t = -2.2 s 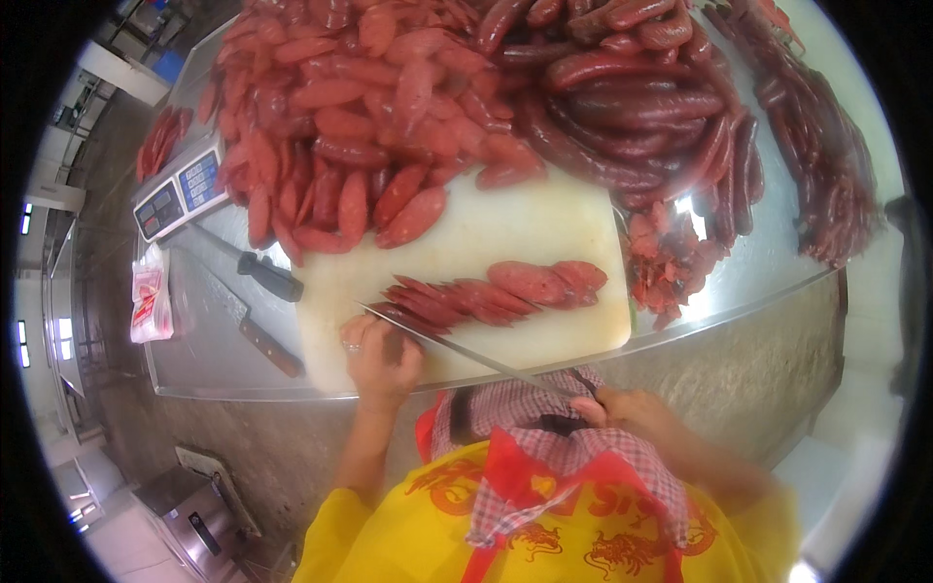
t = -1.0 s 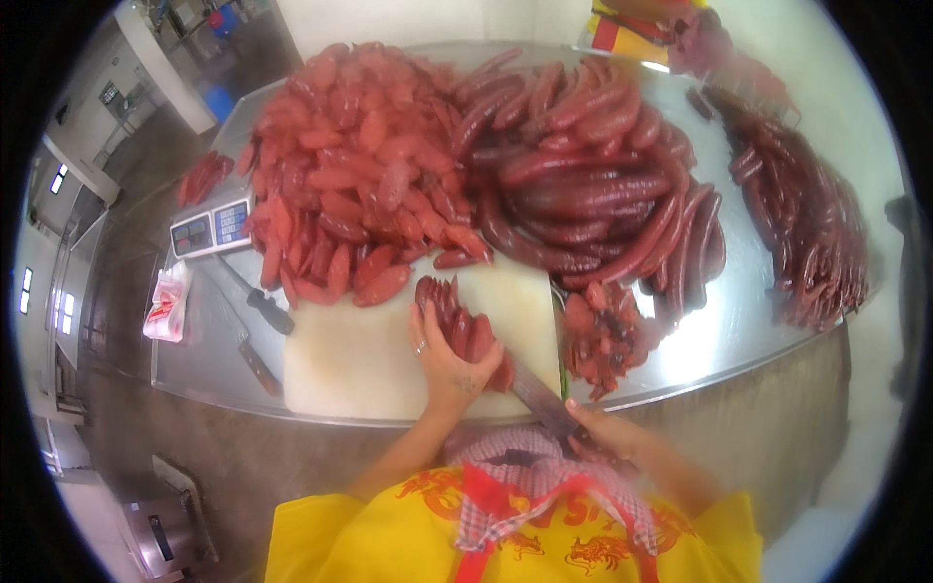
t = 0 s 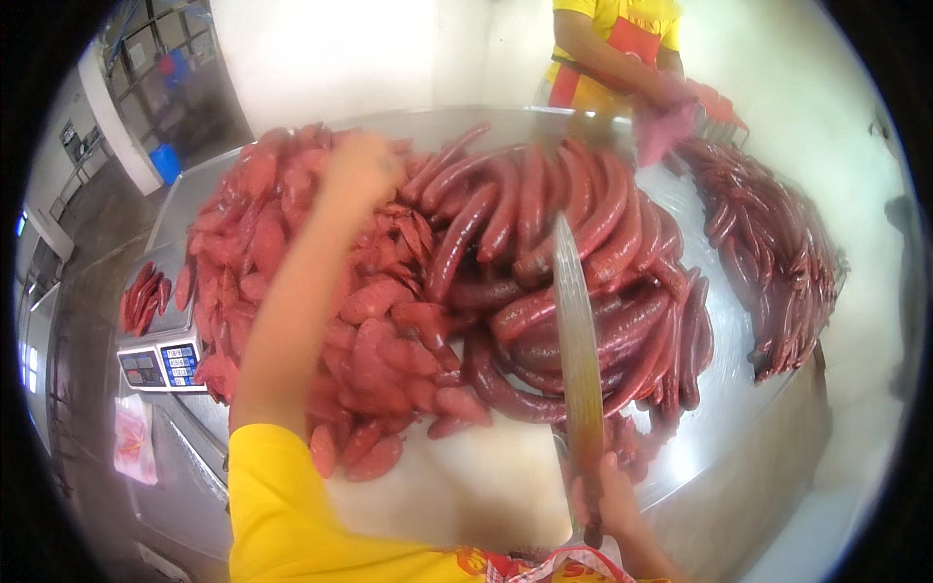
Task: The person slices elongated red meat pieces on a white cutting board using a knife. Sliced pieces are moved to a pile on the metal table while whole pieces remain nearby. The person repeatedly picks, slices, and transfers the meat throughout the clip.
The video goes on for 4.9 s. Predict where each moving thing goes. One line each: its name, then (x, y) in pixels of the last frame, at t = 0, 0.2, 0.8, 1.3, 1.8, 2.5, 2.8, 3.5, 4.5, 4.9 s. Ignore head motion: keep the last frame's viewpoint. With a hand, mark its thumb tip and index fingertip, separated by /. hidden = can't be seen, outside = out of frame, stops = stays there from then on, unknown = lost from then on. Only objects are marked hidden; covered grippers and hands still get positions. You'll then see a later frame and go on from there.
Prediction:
long slicing knife: (580, 372) (584, 376) (676, 384) (529, 488) (518, 500) (541, 507) (538, 488) (538, 498) (494, 498) (546, 520)
red sausage: (462, 236) (468, 224) (461, 371) (430, 523) (436, 518) (440, 513) (438, 513) (445, 521) (435, 520) (425, 520)
left hand: (393, 162)/(380, 166) (471, 239)/(456, 226) (408, 449)/(374, 384) (449, 531)/(463, 515) (489, 504)/(477, 487) (493, 499)/(484, 476) (500, 496)/(482, 469) (511, 517)/(505, 512) (507, 519)/(503, 516) (489, 523)/(485, 521)
right hand: (607, 452)/(575, 496) (612, 457)/(576, 497) (677, 482)/(623, 515) (605, 520)/(608, 525) (575, 540)/(592, 530) (580, 559)/(595, 560) (579, 539)/(577, 552) (616, 521)/(625, 513) (557, 513)/(579, 507) (628, 535)/(637, 528)

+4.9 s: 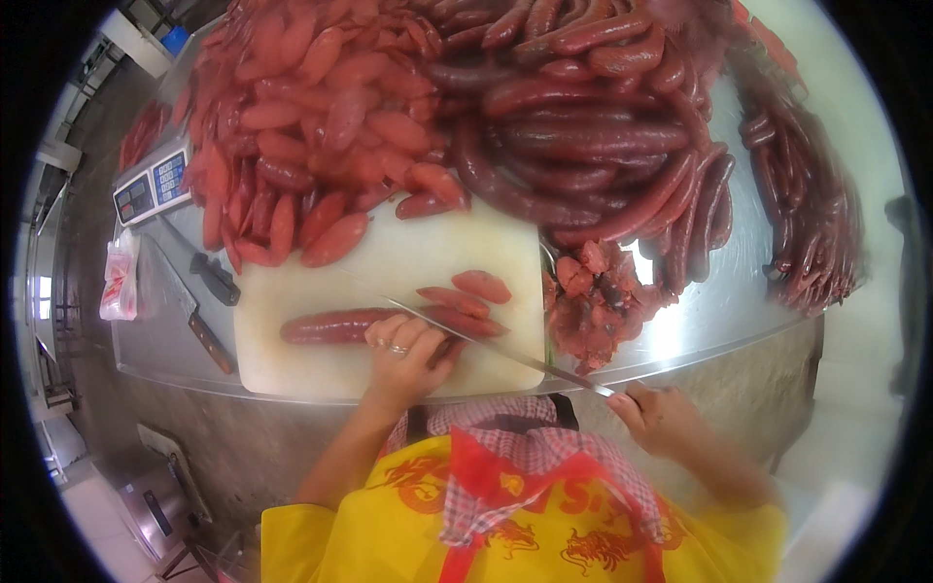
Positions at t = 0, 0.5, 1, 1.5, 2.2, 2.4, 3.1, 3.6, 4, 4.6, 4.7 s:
long slicing knife: (518, 356) (440, 313) (406, 308) (467, 346) (426, 332) (371, 302) (371, 319) (386, 338) (428, 376) (399, 362) (418, 375)
red sausage: (379, 325) (376, 326) (369, 325) (362, 325) (356, 324) (356, 322) (352, 320) (365, 318) stops
left hand: (452, 344)/(445, 336) (439, 345)/(431, 338) (440, 348)/(432, 336) (421, 347)/(408, 336) (403, 346)/(388, 335) (396, 346)/(380, 337) (371, 348)/(357, 339) (362, 355)/(350, 344) (346, 358)/(334, 346) (325, 353)/(311, 342) (327, 353)/(313, 342)
right hand: (608, 399)/(619, 399) (516, 355)/(543, 356) (457, 333)/(491, 337) (547, 393)/(564, 394) (486, 369)/(514, 372) (434, 341)/(460, 340) (436, 357)/(455, 354) (451, 372)/(469, 366) (520, 428)/(543, 426) (484, 407)/(516, 409) (517, 425)/(548, 428)

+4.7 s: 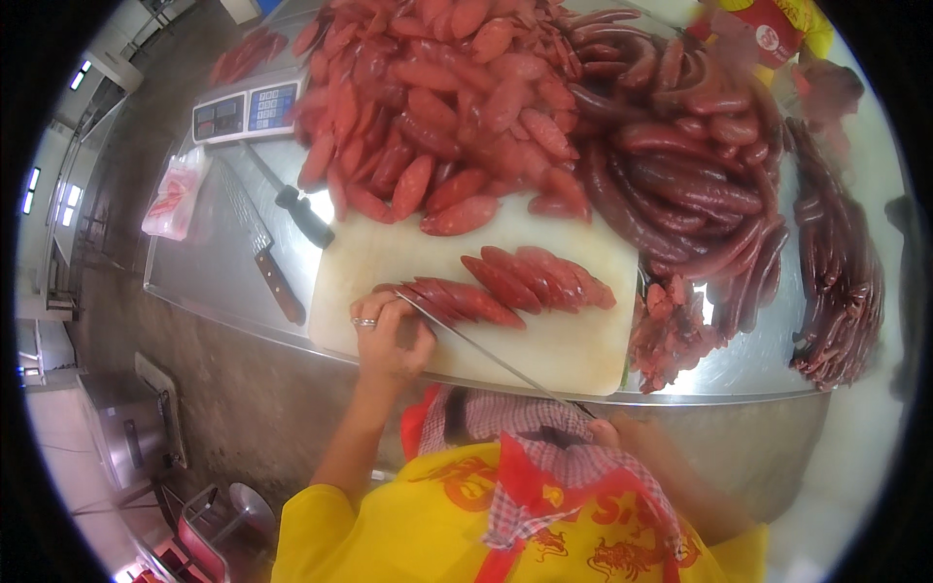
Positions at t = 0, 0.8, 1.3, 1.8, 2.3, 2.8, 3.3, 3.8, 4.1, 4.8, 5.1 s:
long slicing knife: (503, 364) (472, 332) (635, 332) (577, 341) (597, 85) (677, 228) (662, 231) (640, 235) (649, 222) (668, 214) (701, 222)
red sausage: (474, 296) (481, 293) (534, 272) (515, 255) hidden hidden hidden hidden hidden hidden hidden
left hand: (418, 324)/(411, 309) (400, 320)/(377, 306) (476, 233)/(458, 210) (535, 261)/(465, 220) outside (529, 322)/(544, 318) (489, 229)/(445, 146) (501, 19)/outside outside (592, 17)/(586, 21) (611, 82)/(608, 70)
right hand: (593, 425)/(610, 436) (524, 375)/(554, 384) (673, 377)/(657, 423) (607, 339)/(602, 395) (628, 102)/(604, 172) (689, 306)/(637, 341) (672, 301)/(628, 338) (662, 307)/(621, 345) (668, 309)/(624, 340) (675, 306)/(627, 336) (699, 326)/(645, 353)

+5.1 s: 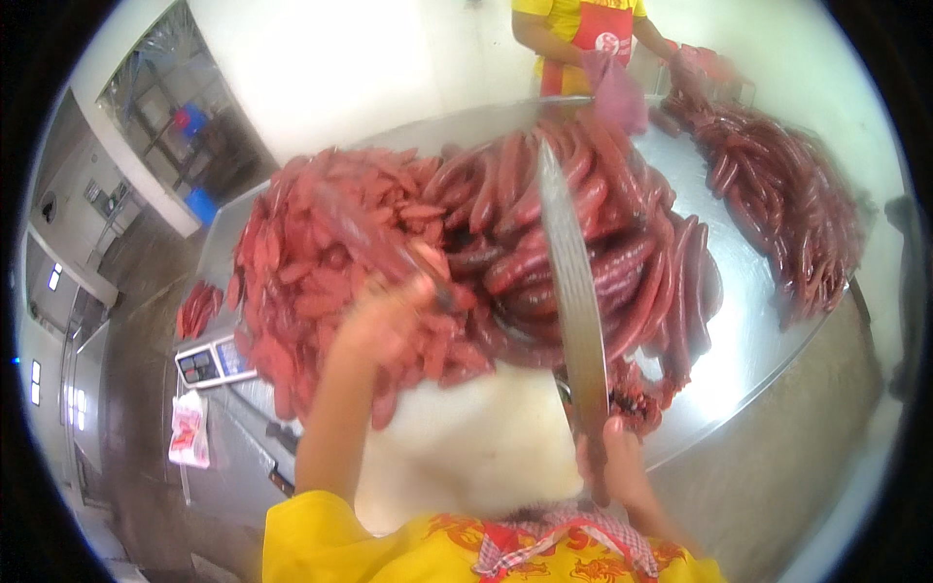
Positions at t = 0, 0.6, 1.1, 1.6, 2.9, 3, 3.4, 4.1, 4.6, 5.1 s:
long slicing knife: (579, 321) (581, 388) (543, 451) (547, 471) (556, 459) (556, 450) (559, 438) (542, 465) (493, 464) (523, 472)
red sausage: (376, 245) (458, 456) (465, 484) (467, 482) (472, 484) (472, 481) (458, 479) (456, 480) (453, 486) (445, 487)
left hand: (422, 281)/(422, 264) (520, 485)/(511, 462) (512, 478)/(505, 453) (516, 463)/(511, 444) (528, 461)/(516, 436) (527, 461)/(516, 435) (514, 473)/(499, 435) (525, 482)/(517, 470) (526, 487)/(519, 481) (511, 488)/(504, 481)
right hand: (611, 415)/(580, 453) (637, 472)/(617, 499) (603, 511)/(613, 512) (592, 521)/(613, 516) (593, 511)/(601, 520) (597, 513)/(604, 523) (605, 491)/(605, 503) (615, 482)/(631, 479) (563, 473)/(588, 465) (592, 486)/(618, 481)

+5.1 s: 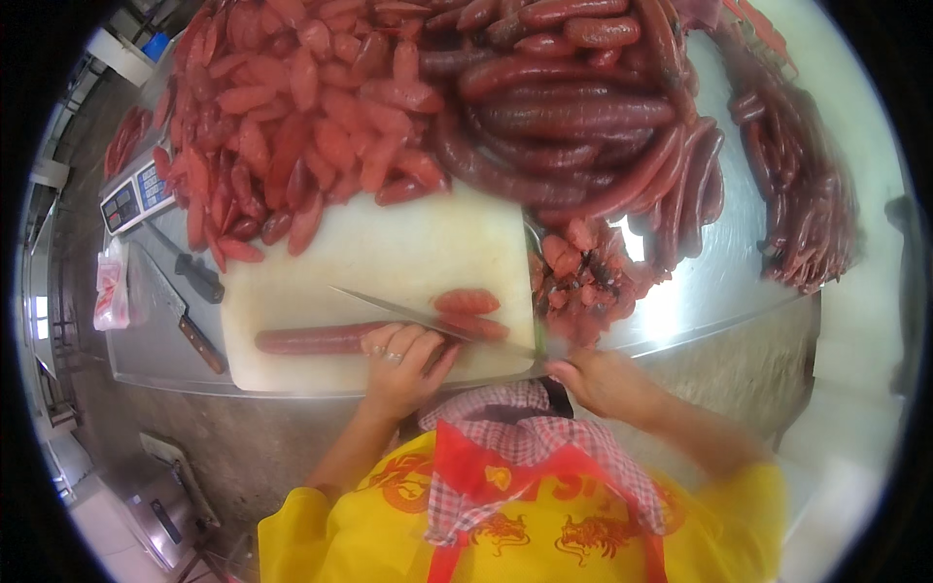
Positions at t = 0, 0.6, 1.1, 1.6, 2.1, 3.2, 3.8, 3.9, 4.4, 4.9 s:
long slicing knife: (464, 332) (446, 336) (453, 354) (447, 361) (394, 341) (333, 329) (339, 338) (351, 344) (325, 341) (345, 361)
red sausage: (367, 338) (358, 340) (351, 339) (345, 338) (346, 336) (349, 328) stops
left hand: (447, 350)/(441, 340) (427, 354)/(419, 345) (408, 357)/(401, 348) (385, 358)/(377, 348) (372, 356)/(362, 347) (347, 360)/(335, 352) (330, 361)/(317, 352) (324, 359)/(308, 349) (314, 362)/(302, 355) (307, 361)/(293, 349)
right hand: (546, 368)/(573, 369) (521, 366)/(555, 366) (535, 383)/(561, 378) (537, 396)/(562, 393) (483, 378)/(522, 381) (405, 368)/(439, 362) (418, 372)/(454, 375) (433, 384)/(473, 387) (393, 381)/(432, 375) (410, 401)/(456, 401)

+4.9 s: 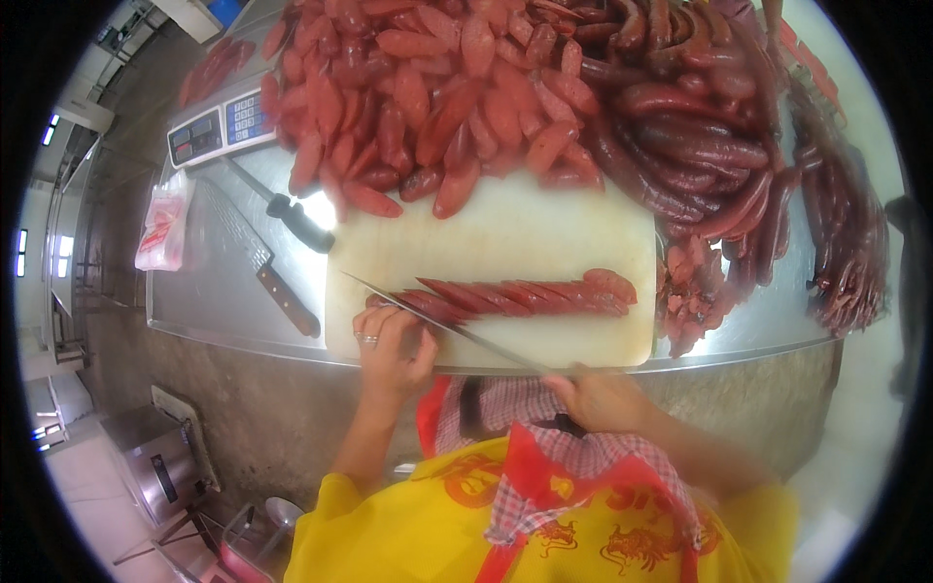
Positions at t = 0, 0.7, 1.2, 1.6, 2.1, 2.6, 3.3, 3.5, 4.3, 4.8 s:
long slicing knife: (469, 337) (439, 324) (644, 305) (621, 349) (578, 121) (696, 193) (716, 187) (737, 199) (777, 217) (616, 265)
red sausage: (488, 299) (491, 296) (524, 294) (551, 287) outside hidden hidden hidden hidden hidden
red sausage: hidden hidden hidden hidden hidden hidden outside outside (628, 73) (515, 282)
left hand: (423, 333)/(416, 317) (408, 329)/(400, 315) (432, 265)/(422, 247) (574, 301)/(519, 252) (486, 4)/outside (595, 323)/(613, 306) outside (573, 9)/outside (535, 115)/(498, 69) (552, 307)/(530, 263)
right hand: (544, 382)/(574, 388) (506, 365)/(540, 372) (683, 352)/(670, 401) (666, 366)/(659, 415) (631, 136)/(622, 219) (722, 257)/(684, 298) (731, 280)/(683, 310) (750, 280)/(694, 313) (767, 327)/(705, 346) (682, 338)/(669, 364)

